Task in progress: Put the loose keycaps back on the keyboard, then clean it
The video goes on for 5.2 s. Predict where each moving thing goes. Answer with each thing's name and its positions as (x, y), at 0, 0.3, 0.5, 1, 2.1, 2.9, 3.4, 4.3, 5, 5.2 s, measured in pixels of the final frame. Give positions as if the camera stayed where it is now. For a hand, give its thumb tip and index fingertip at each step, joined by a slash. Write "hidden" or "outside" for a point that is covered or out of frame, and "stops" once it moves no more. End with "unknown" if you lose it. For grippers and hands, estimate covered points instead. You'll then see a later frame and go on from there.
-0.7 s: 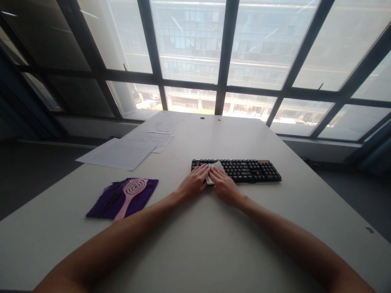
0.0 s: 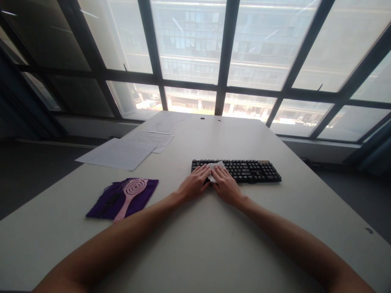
right hand: (213, 182)/(211, 169) (209, 184)/(210, 169) (212, 179)/(211, 169) (214, 180)/(210, 171) (214, 180)/(209, 172) (215, 179)/(209, 172) (216, 179)/(209, 172) (215, 181)/(208, 173) (220, 177)/(213, 166) (216, 177)/(211, 169)

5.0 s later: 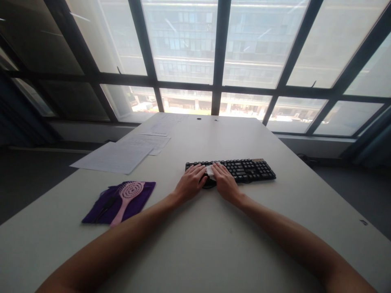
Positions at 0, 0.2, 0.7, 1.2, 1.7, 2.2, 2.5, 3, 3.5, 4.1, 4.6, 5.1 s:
white cleaning wipe: (211, 170) (215, 169) (215, 170) (216, 168) (217, 169) (221, 157) (207, 162) (221, 163) (216, 168) (238, 163) (226, 162) (227, 161)
right hand: (217, 176)/(209, 166) (213, 177)/(208, 169) (210, 181)/(206, 173) (209, 181)/(206, 170) (211, 178)/(206, 173) (216, 159)/(212, 154) (207, 168)/(200, 163) (226, 168)/(218, 161) (217, 179)/(205, 170) (242, 172)/(232, 163) (220, 167)/(216, 161) (219, 166)/(223, 159)

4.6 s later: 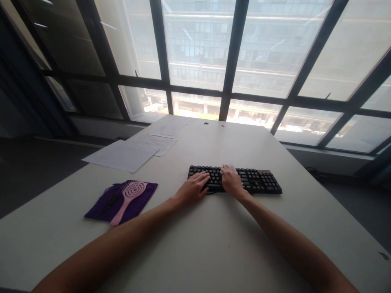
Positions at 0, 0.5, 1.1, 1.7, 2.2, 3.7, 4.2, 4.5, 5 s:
white cleaning wipe: (230, 169) (231, 169) (232, 169) (225, 173) (217, 173) (222, 173) (218, 174) stops
black keyboard: (235, 180) (235, 180) (235, 180) (235, 180) (235, 180) (220, 178) stops
left hand: (208, 188)/(212, 177) (208, 188)/(211, 177) (207, 188)/(211, 177) (208, 188)/(212, 177) (208, 188)/(212, 177) (198, 177)/(200, 175) (207, 187)/(213, 175) stops
right hand: (224, 174)/(220, 167) (223, 174)/(227, 166) (226, 173)/(225, 173) (226, 173)/(225, 176) (210, 187)/(205, 177) (224, 183)/(216, 173) (212, 187)/(206, 175) stops

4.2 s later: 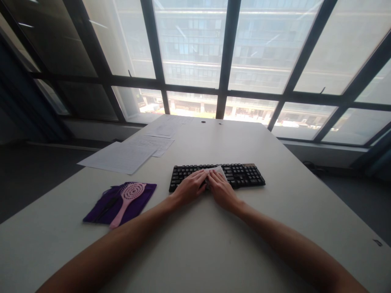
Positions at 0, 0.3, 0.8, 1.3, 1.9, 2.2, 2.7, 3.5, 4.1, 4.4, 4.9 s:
white cleaning wipe: (216, 172) (215, 172) (216, 171) (217, 173) (216, 177) (217, 177) (222, 165) (219, 171) stops
right hand: (211, 185)/(204, 174) (210, 185)/(206, 175) (210, 185)/(207, 174) (209, 184)/(205, 177) (211, 187)/(207, 179) (213, 187)/(206, 179) (229, 163)/(224, 156) (217, 179)/(213, 173) (209, 188)/(201, 175) (213, 186)/(205, 175) (213, 185)/(206, 175)

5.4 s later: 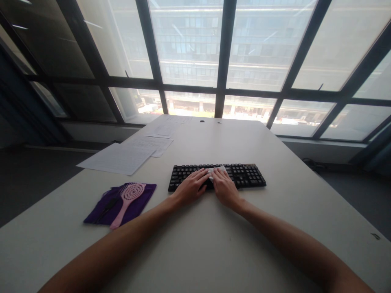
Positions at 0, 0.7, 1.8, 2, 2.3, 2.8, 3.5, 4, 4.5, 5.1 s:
left hand: (205, 185)/(212, 175) (206, 185)/(212, 177) (204, 186)/(211, 173) (205, 186)/(211, 173) (205, 185)/(211, 174) (205, 186)/(211, 174) (205, 185)/(212, 172) (208, 187)/(213, 177) (208, 185)/(210, 175) (207, 183)/(209, 184)
right hand: (215, 181)/(210, 171) (223, 171)/(220, 165) (210, 186)/(203, 175) (213, 185)/(208, 173) (220, 179)/(220, 167) (212, 182)/(210, 171) (211, 183)/(208, 172) (210, 185)/(204, 180) (209, 186)/(205, 174) (210, 184)/(203, 175)

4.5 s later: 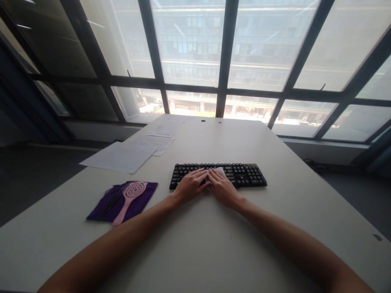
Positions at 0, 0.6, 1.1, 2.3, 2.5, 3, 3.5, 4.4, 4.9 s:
white cleaning wipe: (217, 172) (217, 172) (226, 173) (221, 174) (220, 175) (223, 172) (236, 170) (237, 174) (241, 169)
left hand: (209, 184)/(211, 174) (208, 182)/(210, 183) (208, 185)/(213, 180) (208, 185)/(214, 179) (208, 185)/(215, 179) (208, 186)/(214, 175) (208, 187)/(214, 175) (209, 181)/(210, 178) (235, 186)/(241, 176)
right hand: (210, 185)/(206, 173) (210, 183)/(204, 174) (223, 173)/(221, 167) (212, 183)/(212, 172) (212, 183)/(211, 173) (223, 171)/(223, 164) (236, 163)/(236, 159) (232, 176)/(233, 167) (237, 183)/(236, 171)

